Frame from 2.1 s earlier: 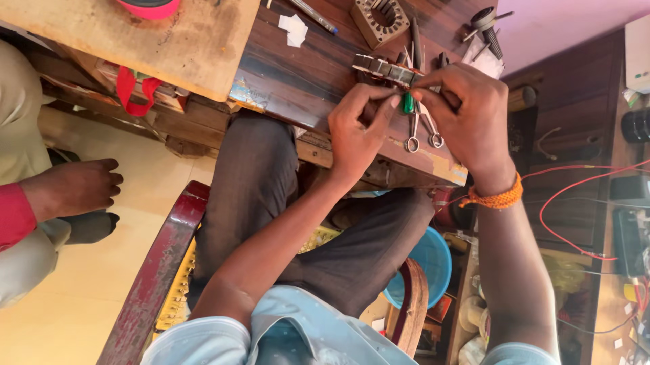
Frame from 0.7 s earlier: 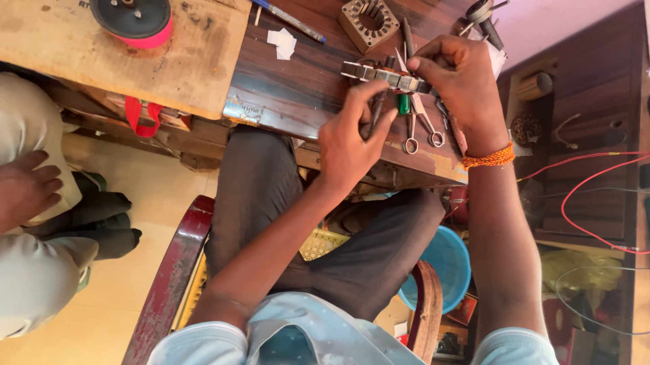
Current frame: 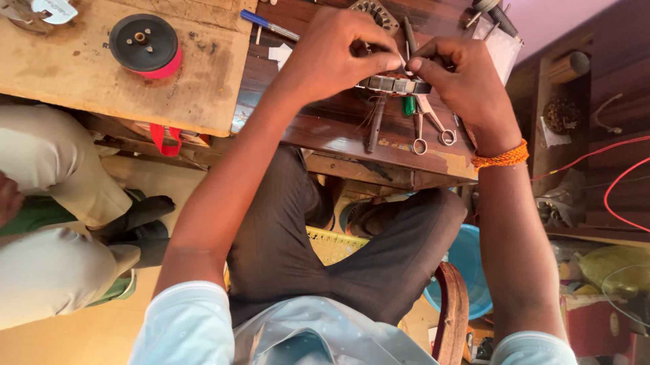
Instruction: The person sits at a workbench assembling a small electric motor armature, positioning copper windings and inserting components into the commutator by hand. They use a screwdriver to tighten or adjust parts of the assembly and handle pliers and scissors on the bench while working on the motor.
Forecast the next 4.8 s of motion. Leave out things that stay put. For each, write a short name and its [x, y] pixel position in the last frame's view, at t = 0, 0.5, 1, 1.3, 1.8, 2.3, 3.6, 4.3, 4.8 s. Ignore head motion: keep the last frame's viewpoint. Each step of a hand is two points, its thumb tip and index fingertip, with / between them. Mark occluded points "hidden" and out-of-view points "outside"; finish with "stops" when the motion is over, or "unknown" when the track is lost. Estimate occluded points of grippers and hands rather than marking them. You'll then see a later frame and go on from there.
copper-wound motor armature with shaft: [392, 85] [393, 82] [390, 81] [389, 83] [390, 83] [389, 84] [399, 79] [398, 78] [403, 78]
left hand: [393, 64]/[391, 53] [399, 70]/[394, 58] [396, 72]/[387, 58] [398, 74]/[400, 56] [398, 70]/[408, 59] [394, 74]/[406, 61] [376, 101]/[382, 70] [375, 95]/[375, 83] [378, 91]/[377, 83]
right hand: [414, 64]/[412, 68] [415, 62]/[414, 64] [426, 76]/[430, 74] [422, 91]/[426, 89] [423, 78]/[425, 78] [407, 106]/[411, 103] [393, 110]/[395, 105] [411, 132]/[420, 116] [384, 119]/[384, 116]

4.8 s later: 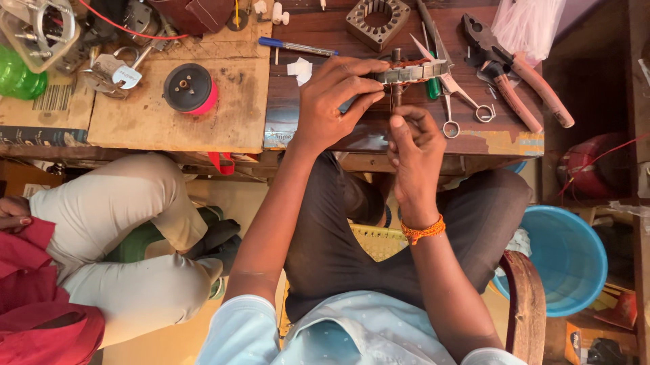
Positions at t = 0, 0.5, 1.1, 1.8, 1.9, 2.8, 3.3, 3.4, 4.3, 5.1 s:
copper-wound motor armature with shaft: [401, 74] [409, 72] [403, 74] [396, 72] [395, 72] [395, 73] [398, 74] [398, 72] [386, 78] [384, 81]
left hand: [379, 92]/[374, 85] [385, 85]/[381, 81] [386, 93]/[380, 94] [381, 87]/[379, 87] [381, 87]/[377, 89] [379, 85]/[373, 87] [380, 88]/[373, 89] [379, 88]/[373, 88] [371, 90]/[363, 91] [359, 98]/[355, 94]
right hand: [395, 117]/[397, 112] [402, 130]/[407, 128] [407, 133]/[416, 135] [435, 98]/[431, 95] [419, 90]/[411, 90] [402, 104]/[401, 107] [417, 109]/[410, 108] [418, 109]/[413, 104] [408, 125]/[400, 109] [405, 129]/[397, 109]

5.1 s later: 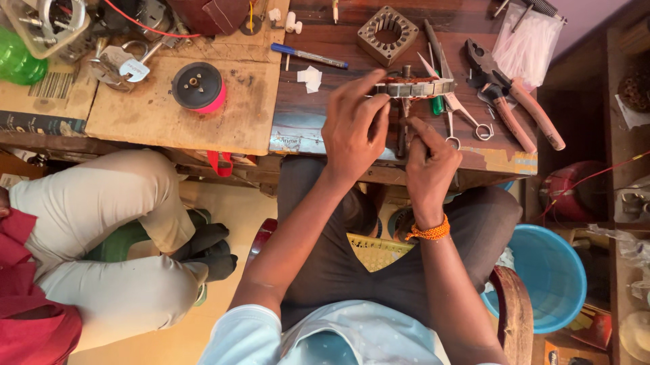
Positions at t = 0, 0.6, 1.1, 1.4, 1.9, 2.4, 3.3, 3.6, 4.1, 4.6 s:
copper-wound motor armature with shaft: [408, 89] [412, 93] [414, 92] [411, 91] [414, 91] [411, 94] [414, 90] [416, 90] [420, 82] [408, 49]
left hand: [382, 104]/[380, 100] [403, 114]/[405, 79] [379, 117]/[428, 73] [403, 117]/[426, 75] [391, 114]/[424, 76] [397, 116]/[425, 80] [433, 105]/[429, 74] [435, 101]/[424, 73] [441, 85]/[424, 64] [438, 49]/[432, 30]
right hand: [419, 138]/[413, 119] [436, 134]/[432, 116] [525, 131]/[527, 115] [511, 127]/[507, 118] [447, 171]/[448, 152] [423, 143]/[432, 133] [491, 92]/[488, 98] [498, 72]/[496, 76] [450, 120]/[456, 111] [427, 95]/[425, 92]

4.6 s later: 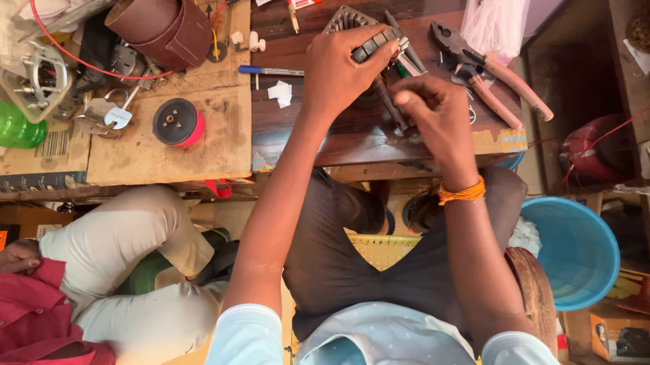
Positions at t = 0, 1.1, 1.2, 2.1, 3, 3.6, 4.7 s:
copper-wound motor armature with shaft: [370, 49] [363, 49] [362, 42] [375, 91] [367, 93] stops
left hand: [396, 45]/[387, 26] outside/[342, 18] [367, 7]/[346, 21] [392, 103]/[391, 71] [371, 145]/[373, 65] [349, 124]/[335, 111] [348, 147]/[340, 141]
right hand: [398, 92]/[396, 89] [370, 84]/[373, 78] [378, 75]/[381, 67] [405, 104]/[396, 99] [388, 124]/[387, 113] [392, 127]/[392, 114] [382, 135]/[380, 119]

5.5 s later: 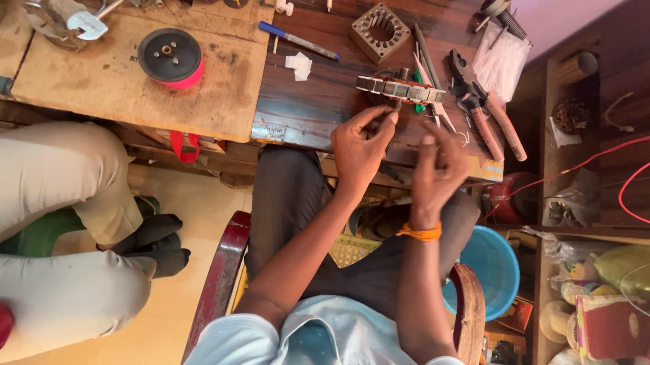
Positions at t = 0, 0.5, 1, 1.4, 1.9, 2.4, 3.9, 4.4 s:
left hand: [395, 116]/[393, 111] [394, 118]/[393, 115] [378, 104]/[372, 90] [380, 103]/[374, 90] [386, 105]/[381, 99] [395, 96]/[391, 88] [393, 75]/[388, 69] [386, 92]/[393, 73]
right hand: [425, 131]/[426, 120] [401, 102]/[411, 74] [401, 101]/[416, 78] [400, 101]/[415, 78] [400, 101]/[414, 80] [398, 103]/[414, 82] [396, 104]/[406, 82] [395, 103]/[407, 80]

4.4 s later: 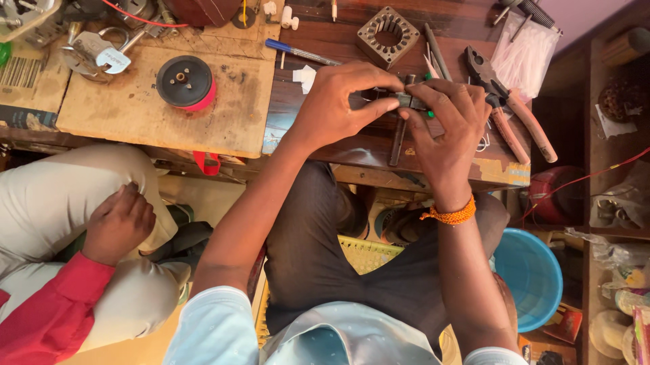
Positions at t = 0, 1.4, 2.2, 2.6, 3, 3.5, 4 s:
left hand: [391, 102]/[396, 83] [421, 80]/[417, 63] [406, 116]/[413, 89] [404, 115]/[411, 88] [405, 117]/[411, 90] [402, 115]/[412, 90] [390, 122]/[398, 92]
right hand: [403, 112]/[413, 89] [451, 124]/[453, 125] [432, 131]/[431, 131] [411, 122]/[418, 119] [423, 128]/[429, 120] [418, 131]/[418, 119] [417, 137]/[418, 118]

